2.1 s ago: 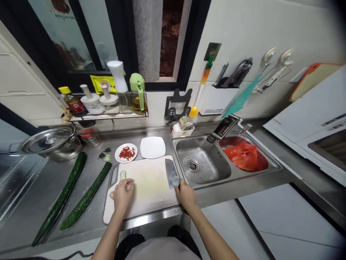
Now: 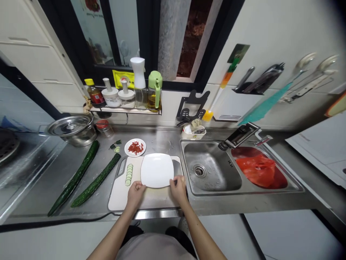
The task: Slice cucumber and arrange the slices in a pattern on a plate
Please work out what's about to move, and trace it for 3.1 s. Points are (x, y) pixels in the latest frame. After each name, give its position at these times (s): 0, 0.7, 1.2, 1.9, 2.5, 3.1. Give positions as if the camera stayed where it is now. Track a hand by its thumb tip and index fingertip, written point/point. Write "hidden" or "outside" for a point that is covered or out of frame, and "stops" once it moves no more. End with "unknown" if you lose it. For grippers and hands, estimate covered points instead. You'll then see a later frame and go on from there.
white square plate: (157, 170) (150, 178) stops
thin cucumber slice: (128, 183) (128, 183) (128, 183) (128, 183) (128, 182) (141, 178)
left hand: (145, 184)/(142, 185) (139, 192)/(136, 193) (125, 188)/(124, 186) (127, 185)/(125, 186) (127, 184)/(126, 185) (140, 177)/(138, 176)
right hand: (171, 179)/(172, 180) (166, 186)/(167, 189) (167, 183)/(169, 180) (166, 186)/(166, 185) (166, 188)/(165, 186) (154, 177)/(153, 175)

